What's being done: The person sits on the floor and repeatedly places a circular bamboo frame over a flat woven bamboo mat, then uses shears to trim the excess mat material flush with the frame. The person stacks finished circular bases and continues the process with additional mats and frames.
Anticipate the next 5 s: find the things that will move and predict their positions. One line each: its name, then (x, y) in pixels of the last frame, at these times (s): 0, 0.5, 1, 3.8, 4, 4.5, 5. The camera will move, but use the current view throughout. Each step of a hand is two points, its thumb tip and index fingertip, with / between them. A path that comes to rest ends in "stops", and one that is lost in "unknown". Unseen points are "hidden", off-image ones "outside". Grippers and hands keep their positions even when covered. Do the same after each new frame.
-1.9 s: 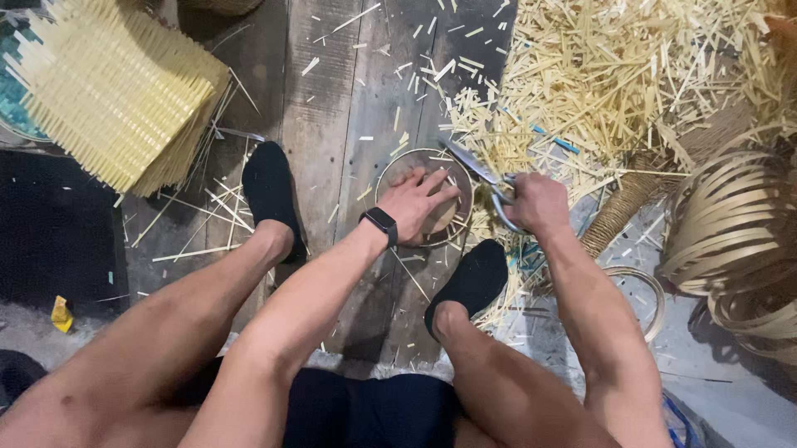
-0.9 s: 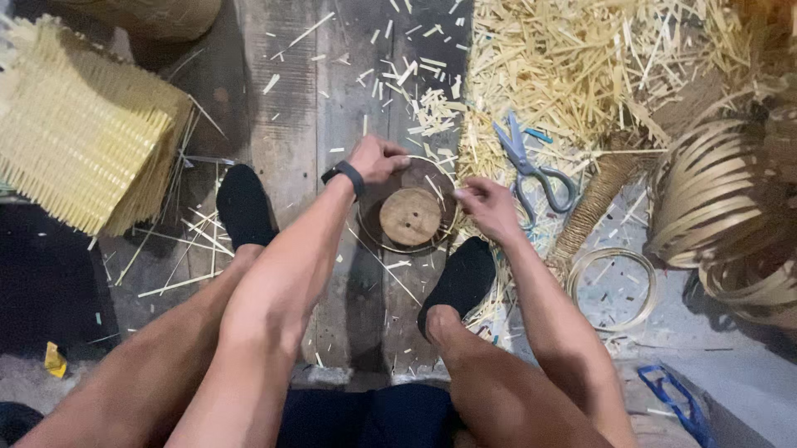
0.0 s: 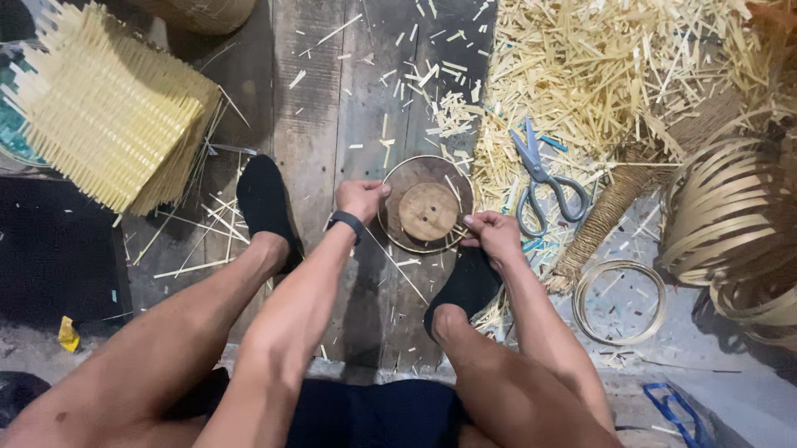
round wooden mold: (426, 208) (432, 192) (453, 199) (531, 201) (475, 186) (403, 173) (403, 173)
round bamboo frame with woven base: (425, 204) (431, 191) (442, 188) hidden hidden hidden hidden
woven bamboo mat: (110, 106) (110, 106) (110, 106) (110, 106) (110, 106) (110, 106) (60, 91)
left hand: (387, 188)/(379, 184) (400, 217)/(406, 222) (429, 206)/(422, 182) unknown
right hand: (466, 218)/(467, 222) (460, 219)/(460, 226) (442, 214)/(471, 182) (526, 206)/(565, 182) (517, 187)/(496, 166) (458, 206)/(454, 204) (463, 210)/(457, 213)

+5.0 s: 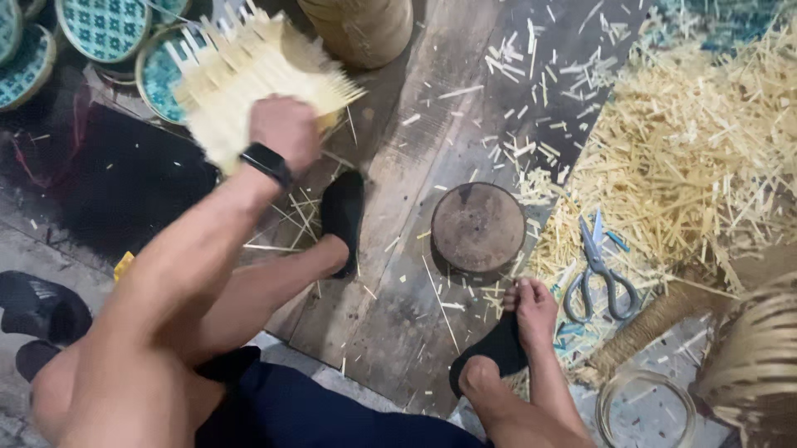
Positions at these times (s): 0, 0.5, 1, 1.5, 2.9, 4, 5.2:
circular bamboo frame: hidden hidden hidden hidden (555, 365) (527, 262) (500, 234)
woven bamboo mat: (259, 87) (500, 230) (496, 233) (510, 236) stops
left hand: (311, 132)/(304, 135) (460, 278)/(456, 257) (433, 226)/(428, 217) (405, 201)/(383, 180) (559, 222)/(552, 277) (523, 172)/(504, 191) (458, 211)/(457, 204)
right hand: (523, 279)/(515, 279) (519, 260)/(526, 255) (517, 260)/(525, 253) (604, 396)/(627, 397) (560, 293)/(567, 273) (634, 234)/(630, 274) (548, 246)/(555, 243)

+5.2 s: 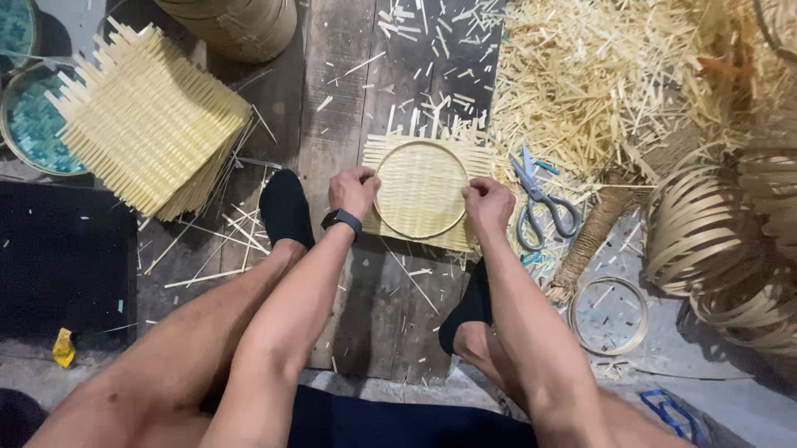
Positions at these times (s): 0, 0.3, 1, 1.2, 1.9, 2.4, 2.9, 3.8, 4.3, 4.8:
woven bamboo mat: (426, 187) (426, 187) (426, 187) (426, 187) (435, 168) (432, 169) (433, 166) (430, 171) (428, 176) (423, 184)
left hand: (376, 179)/(372, 172) (374, 178)/(368, 172) (378, 182)/(373, 174) (377, 181)/(372, 175) (430, 141)/(431, 133) (426, 141)/(429, 134) (425, 141)/(428, 138) (423, 139)/(424, 140) (411, 139)/(404, 131) (383, 155)/(374, 157)
right hand: (467, 188)/(473, 183) (466, 187)/(471, 183) (469, 193)/(473, 190) (468, 191)/(471, 187) (407, 219)/(404, 180) (396, 231)/(403, 181) (395, 231)/(402, 193) (440, 144)/(439, 139) (432, 124)/(422, 132) (427, 123)/(429, 128)

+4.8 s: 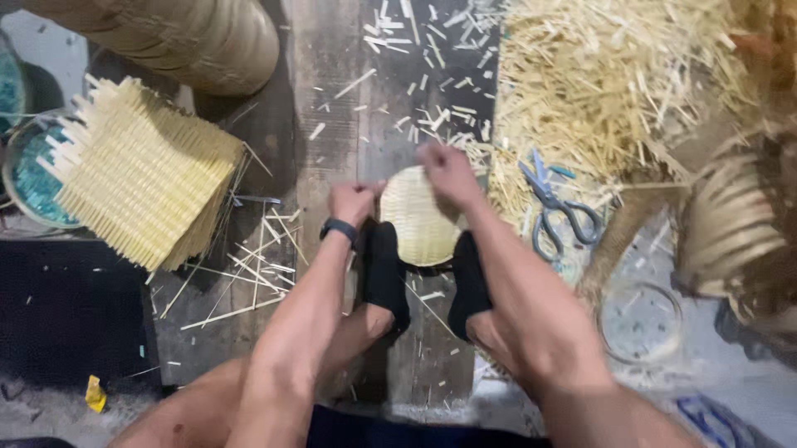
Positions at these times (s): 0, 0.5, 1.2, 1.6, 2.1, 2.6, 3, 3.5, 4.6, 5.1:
large metal shears: (554, 205) (554, 205) (559, 263) (548, 227) (489, 211) (506, 211) (507, 209) (514, 199) (491, 209) (498, 210)
circular bamboo frame: (425, 217) (452, 194) (427, 217) (422, 213) (432, 215) (431, 219) (427, 212) (432, 215) (431, 228) (430, 223)
woven bamboo mat: (423, 217) (452, 193) (437, 221) (434, 221) (441, 222) (434, 229) (424, 215) (429, 218) (427, 218) (435, 215)
left hand: (386, 177)/(378, 178) (433, 214)/(445, 202) (445, 239)/(425, 187) (446, 244)/(441, 193) (454, 246)/(450, 199) (437, 258)/(457, 212) (449, 253)/(441, 202) (438, 254)/(433, 195) (427, 263)/(446, 201) (448, 252)/(429, 192)
right hand: (424, 147)/(430, 149) (593, 274)/(598, 266) (561, 276)/(564, 265) (539, 231)/(553, 238) (505, 236)/(527, 220) (515, 220)/(534, 209) (515, 219)/(529, 207) (516, 217)/(539, 208) (505, 219)/(522, 210) (511, 221)/(526, 211)

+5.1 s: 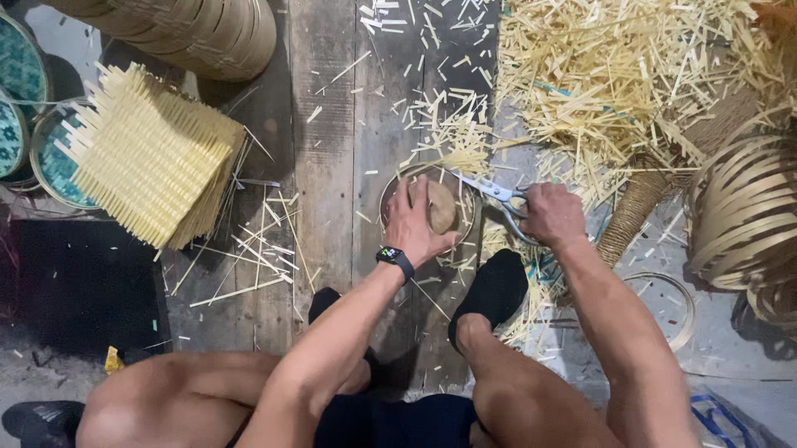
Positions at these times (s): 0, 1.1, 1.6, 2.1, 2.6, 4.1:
large metal shears: (504, 198) (502, 199) (498, 202) (561, 184) (554, 177) (554, 177)
round wooden mold: (430, 209) (426, 212) (424, 212) (434, 227) (434, 227) (444, 210)
circular bamboo frame: (428, 209) (424, 212) (423, 213) (431, 225) (435, 225) (443, 212)
left hand: (447, 239)/(427, 178) (426, 254)/(451, 197) (417, 255)/(456, 207) (426, 185)/(419, 170) (443, 183)/(442, 176) (416, 234)/(416, 243)
right hand: (517, 209)/(534, 199) (521, 210)/(530, 205) (518, 211)/(527, 206) (544, 214)/(568, 195) (482, 219)/(484, 217) (470, 242)/(468, 243)

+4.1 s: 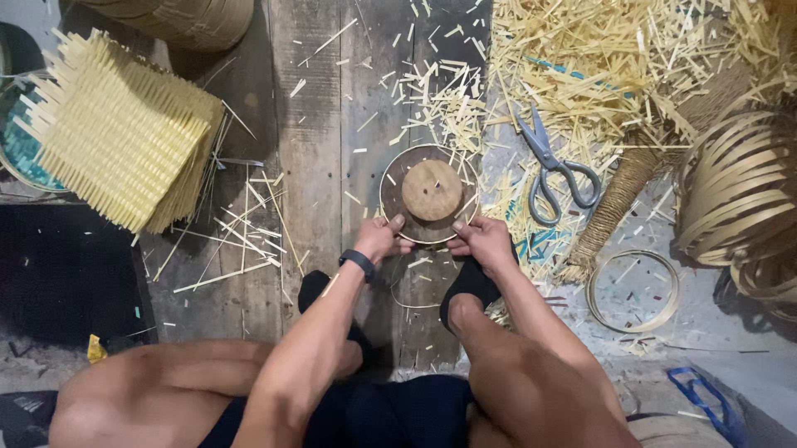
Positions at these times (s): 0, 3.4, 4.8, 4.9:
round wooden mold: (431, 192) (534, 209) (384, 196) hidden
woven bamboo mat: (122, 131) (122, 131) (286, 157) (370, 197)
woven bamboo mat: hidden hidden (309, 106) (353, 89)
left hand: (402, 217)/(403, 226) outside (335, 208)/(334, 204) (396, 235)/(405, 222)
right hand: (457, 224)/(455, 226) (525, 202)/(584, 176) (485, 184)/(465, 185) (483, 187)/(462, 185)

